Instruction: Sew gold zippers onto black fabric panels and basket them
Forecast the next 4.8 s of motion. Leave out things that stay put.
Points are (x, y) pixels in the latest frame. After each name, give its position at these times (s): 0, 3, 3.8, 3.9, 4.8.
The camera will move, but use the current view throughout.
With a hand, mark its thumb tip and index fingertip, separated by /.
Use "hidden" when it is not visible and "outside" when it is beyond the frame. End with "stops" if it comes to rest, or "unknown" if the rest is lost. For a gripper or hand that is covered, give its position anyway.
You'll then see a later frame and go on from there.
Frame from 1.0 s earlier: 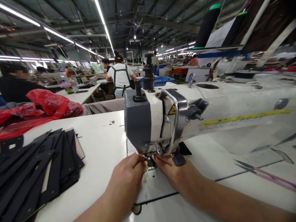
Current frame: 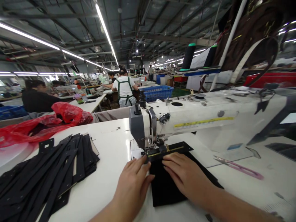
black fabric panel with gold zipper: (170, 171) (180, 172) (172, 178) (173, 180) (170, 178)
left hand: (152, 178)/(154, 169) (148, 167)/(150, 162) (143, 164)/(148, 161) (143, 164)/(148, 161) (144, 160)/(147, 159)
right hand: (167, 168)/(160, 167) (173, 141)/(173, 141) (155, 162)/(150, 159) (155, 162)/(150, 159) (155, 159)/(152, 161)

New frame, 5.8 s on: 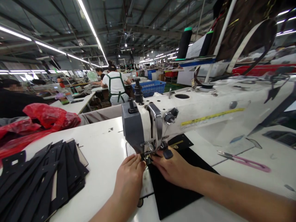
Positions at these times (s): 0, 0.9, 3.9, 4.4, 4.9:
black fabric panel with gold zipper: (173, 183) (199, 207) hidden hidden hidden
left hand: (143, 163)/(147, 164) (164, 204)/(158, 182) unknown
right hand: (154, 160)/(151, 163) (212, 188)/(201, 160) unknown

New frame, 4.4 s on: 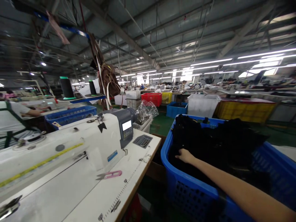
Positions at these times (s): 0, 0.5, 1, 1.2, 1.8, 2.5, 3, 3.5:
black fabric panel with gold zipper: (184, 148) hidden hidden hidden hidden hidden outside outside
right hand: (176, 149)/(178, 150) outside unknown

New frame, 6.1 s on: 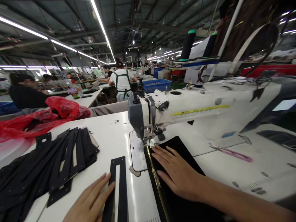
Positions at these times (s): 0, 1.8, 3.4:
black fabric panel with gold zipper: (178, 182) (180, 162) (173, 154)
black slotted zipper trim strip: (117, 192) (155, 168) (154, 163)
left hand: (99, 204)/(115, 185) (142, 168)/(152, 161) (147, 157)/(151, 151)
right hand: (160, 172)/(151, 156) (163, 175)/(154, 153) (161, 165)/(148, 150)

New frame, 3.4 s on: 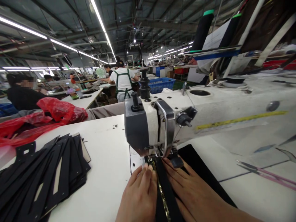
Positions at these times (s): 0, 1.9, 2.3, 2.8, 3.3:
black fabric panel with gold zipper: (192, 182) (198, 177) (196, 185) (193, 181) (195, 183)
right hand: (173, 195)/(154, 172) (165, 187)/(156, 161) (167, 191)/(153, 172) (172, 193)/(153, 174) (170, 193)/(152, 173)

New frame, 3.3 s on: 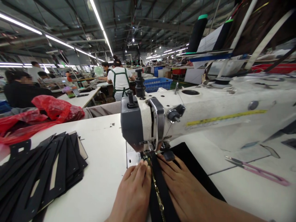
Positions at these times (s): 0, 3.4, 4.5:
black fabric panel with gold zipper: (186, 176) hidden (180, 177)
black slotted zipper trim strip: (158, 190) hidden (156, 181)

